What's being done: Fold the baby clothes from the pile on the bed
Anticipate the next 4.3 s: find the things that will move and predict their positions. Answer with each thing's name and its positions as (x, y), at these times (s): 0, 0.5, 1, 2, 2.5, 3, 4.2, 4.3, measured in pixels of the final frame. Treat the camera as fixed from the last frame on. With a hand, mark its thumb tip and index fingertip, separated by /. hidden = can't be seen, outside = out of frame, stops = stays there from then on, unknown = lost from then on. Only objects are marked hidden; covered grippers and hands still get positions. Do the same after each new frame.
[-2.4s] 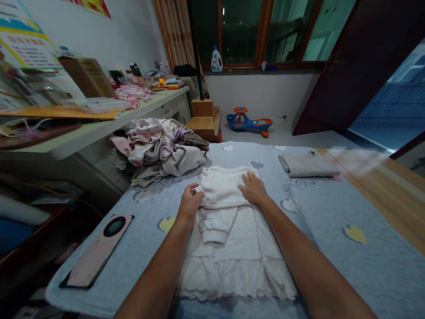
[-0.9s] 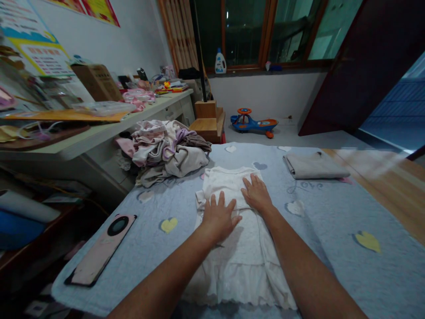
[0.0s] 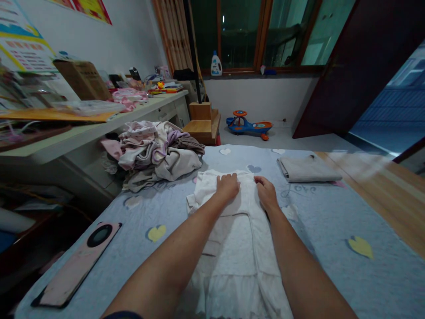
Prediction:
white ruffled baby dress: (232, 237) (232, 237) (232, 237) (224, 236) (225, 238) (227, 235) (219, 236) (219, 236)
left hand: (239, 183)/(236, 178) (238, 176)/(235, 176) (233, 182)/(232, 179) (202, 198)/(199, 194) (193, 190)/(189, 183) (214, 206)/(213, 195) (186, 186)/(182, 177) (187, 188)/(182, 178)
right hand: (259, 185)/(253, 178) (253, 186)/(249, 174) (244, 189)/(244, 180) (244, 188)/(245, 179) (245, 189)/(244, 180) (245, 189)/(245, 181) (243, 261)/(245, 261) (244, 256)/(245, 256)

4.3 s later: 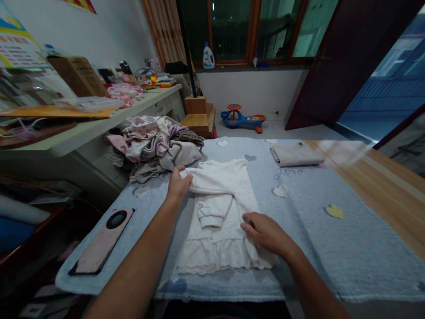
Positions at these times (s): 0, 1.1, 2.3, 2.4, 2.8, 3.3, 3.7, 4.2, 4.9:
left hand: (192, 174)/(186, 166) (241, 177)/(245, 175) (245, 173)/(247, 172) (245, 174)/(246, 171) (247, 177)/(246, 168) (250, 179)/(246, 170) (247, 181)/(247, 175) (195, 182)/(188, 174) (212, 188)/(208, 177)

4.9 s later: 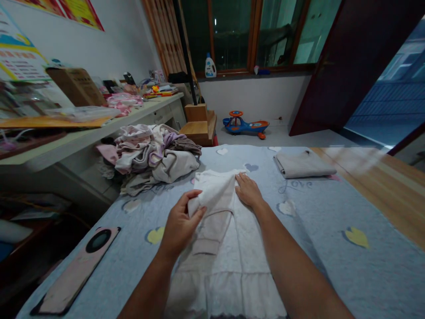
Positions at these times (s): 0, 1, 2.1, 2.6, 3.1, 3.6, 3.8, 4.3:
left hand: (205, 207)/(201, 193) (237, 235)/(241, 225) (217, 217)/(222, 207) (223, 239)/(225, 221) (216, 260)/(223, 242) (201, 246)/(205, 240) (196, 233)/(199, 232) (182, 220)/(184, 218)
right hand: (237, 187)/(236, 176) (241, 182)/(241, 171) (243, 179)/(242, 173) (230, 189)/(231, 188) (223, 214)/(226, 198) (219, 216)/(222, 198) (221, 212)/(225, 196) (220, 217)/(223, 199)

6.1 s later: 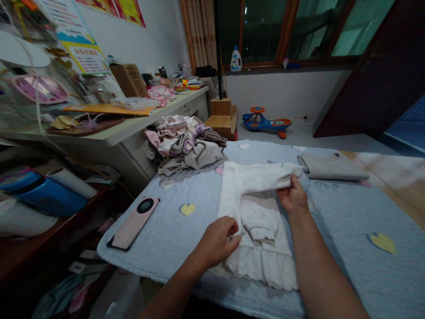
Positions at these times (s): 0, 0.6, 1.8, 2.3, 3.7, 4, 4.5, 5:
left hand: (237, 239)/(236, 237) (236, 228)/(239, 212) (259, 217)/(258, 221) (271, 237)/(269, 226) (235, 174)/(233, 170) (236, 175)/(233, 166) (243, 180)/(241, 173) (247, 183)/(241, 172)
right hand: (291, 174)/(289, 167) (291, 179)/(290, 173) (288, 180)/(287, 173) (287, 180)/(286, 172) (292, 182)/(290, 176) (291, 180)/(290, 175) (290, 180)/(290, 176) (297, 180)/(298, 182)

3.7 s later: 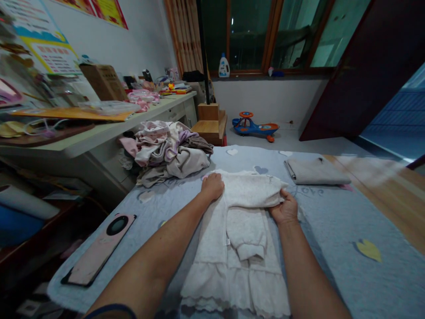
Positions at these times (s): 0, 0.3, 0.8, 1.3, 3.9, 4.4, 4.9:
left hand: (222, 183)/(221, 179) (223, 183)/(220, 173) (230, 189)/(229, 181) (234, 192)/(229, 180) (235, 192)/(229, 180) (235, 193)/(229, 180) (247, 201)/(240, 185)
right hand: (279, 189)/(278, 183) (278, 188)/(277, 182) (277, 188)/(277, 183) (284, 188)/(286, 189) unknown

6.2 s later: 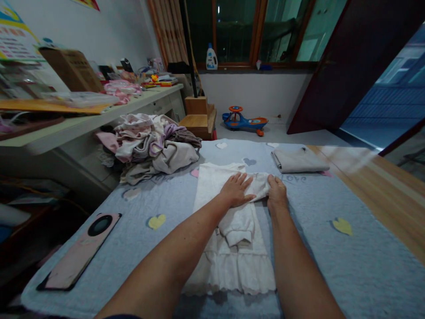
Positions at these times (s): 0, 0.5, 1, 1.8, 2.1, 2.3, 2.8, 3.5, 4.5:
left hand: (256, 196)/(252, 178) (258, 198)/(252, 179) (255, 195)/(251, 178) (217, 173)/(221, 173) unknown
right hand: (268, 175)/(267, 179) (269, 175)/(269, 185) (258, 181)/(258, 182) (232, 205)/(226, 205) (218, 228)/(210, 226) (214, 232)/(208, 232) (207, 238)/(203, 238) (233, 197)/(231, 195) (234, 200)/(231, 194)

